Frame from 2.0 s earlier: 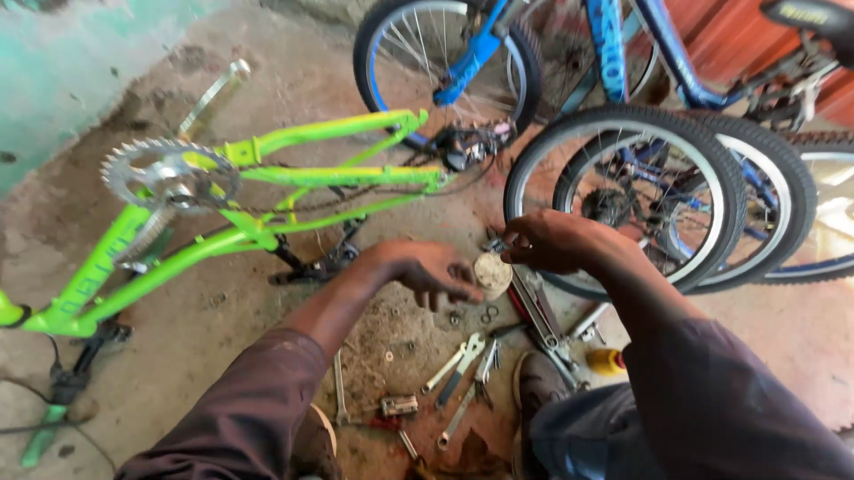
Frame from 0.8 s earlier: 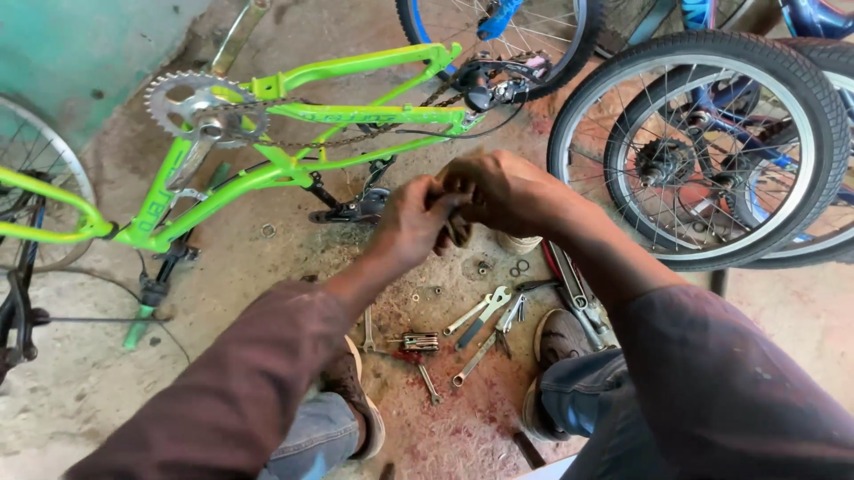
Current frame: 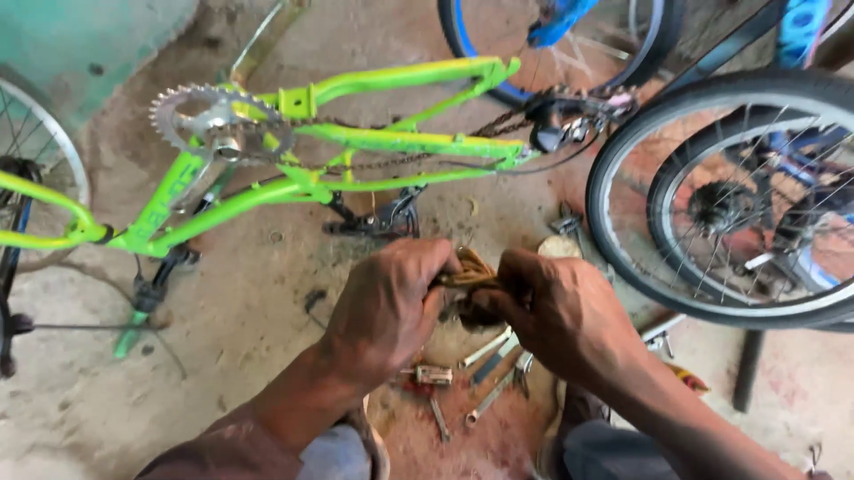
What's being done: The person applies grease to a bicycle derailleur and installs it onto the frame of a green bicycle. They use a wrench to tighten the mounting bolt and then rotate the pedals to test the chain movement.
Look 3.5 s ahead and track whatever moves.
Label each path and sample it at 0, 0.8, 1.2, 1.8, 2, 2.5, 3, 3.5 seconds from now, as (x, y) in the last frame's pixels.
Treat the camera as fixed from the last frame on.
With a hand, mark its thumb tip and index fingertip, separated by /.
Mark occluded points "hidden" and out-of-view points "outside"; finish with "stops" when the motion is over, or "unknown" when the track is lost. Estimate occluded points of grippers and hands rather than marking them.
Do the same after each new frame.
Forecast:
dirty brown rag: (472, 283) (489, 282) (515, 310) (450, 271) (500, 279) (463, 347) stops
left hand: (435, 292)/(446, 274) (436, 262)/(425, 286) (394, 306)/(380, 274) (361, 243)/(354, 251) (344, 247)/(328, 247) (361, 270)/(349, 252) (393, 215)/(362, 164) (384, 198)/(350, 187)
right hand: (483, 299)/(496, 309) (496, 339)/(507, 310) (496, 329)/(500, 318) (493, 323)/(497, 312) (523, 339)/(520, 321) (486, 348)/(481, 327) (479, 359)/(476, 335) (491, 356)/(496, 353)

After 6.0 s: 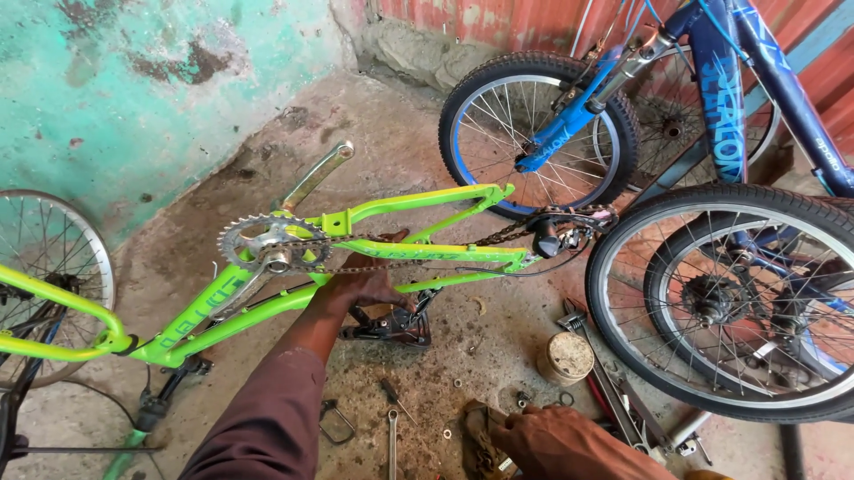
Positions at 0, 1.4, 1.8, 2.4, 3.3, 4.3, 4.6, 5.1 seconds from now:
bicycle chain: (394, 264) (401, 269) (401, 268) (452, 344) stops
black gear cable: (520, 273) (520, 273) (520, 273) (520, 273) (547, 273) (385, 259) (380, 253) (388, 281)
black rear derailleur: (566, 232) (566, 232) (566, 232) (566, 232) (592, 227) (585, 237) stops
left hand: (412, 305)/(398, 251) (417, 300)/(394, 270) (412, 292)/(389, 298) (524, 328)/(516, 313) (556, 247)/(566, 201) (490, 247)/(490, 228) (460, 307)/(464, 299) (453, 311)/(471, 311)

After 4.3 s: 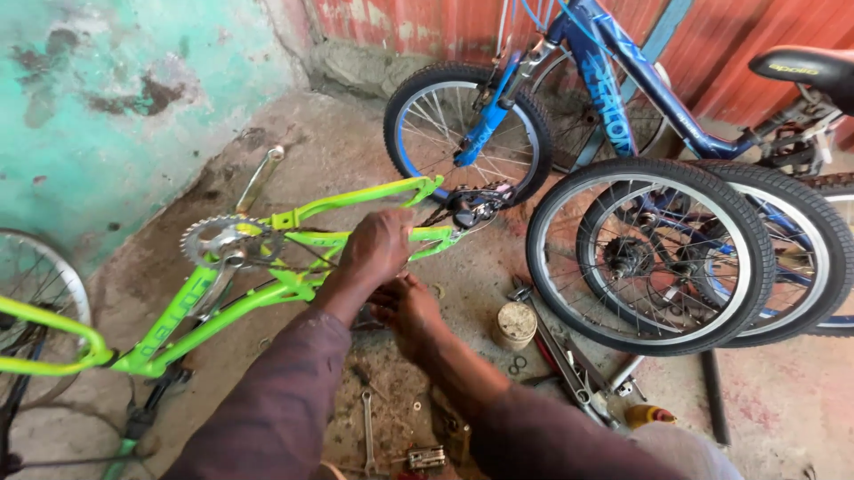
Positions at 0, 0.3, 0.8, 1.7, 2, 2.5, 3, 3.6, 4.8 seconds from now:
bicycle chain: (310, 269) (310, 269) (310, 269) (310, 269) (310, 269) (310, 269) (295, 273) (327, 277) (328, 270)
silver chainring with crank arms: (231, 244) (231, 244) (231, 244) (231, 244) (231, 244) (205, 257) (221, 254) stops
black gear cable: (314, 251) (311, 245) (317, 268) (318, 261) (382, 285) (333, 282) (318, 270) (318, 270) (338, 272)
left hand: (410, 234)/(409, 218) (387, 287)/(392, 282) (380, 290)/(396, 290) (381, 288)/(383, 295) (364, 291)/(363, 292) (279, 260)/(282, 246) (217, 261)/(208, 256) (274, 365)/(267, 369) (312, 249)/(323, 254)
right hand: (391, 274)/(388, 275) (413, 285)/(402, 281) (419, 282)/(410, 267) (416, 260)/(412, 266) (436, 246)/(422, 253) (419, 249)/(411, 256) (368, 286)/(365, 301) (371, 290)/(365, 306) (358, 306)/(368, 319)

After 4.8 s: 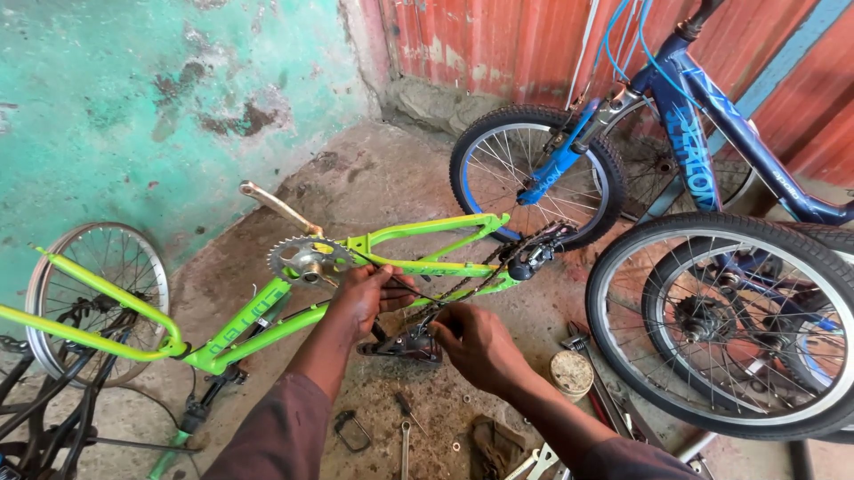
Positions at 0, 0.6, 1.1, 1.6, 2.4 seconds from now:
bicycle chain: (447, 299) (463, 294) (478, 283) (494, 283) (403, 284)
black gear cable: (411, 291) (367, 264) (412, 287) stops
left hand: (389, 266)/(398, 272) (420, 294)/(407, 293) (449, 329)/(444, 295) (472, 321)/(460, 306) (295, 266)/(284, 264)
right hand: (432, 327)/(440, 341) (438, 375)/(450, 359) (466, 412)/(477, 409) (463, 414)/(472, 403) (463, 412)/(461, 387)

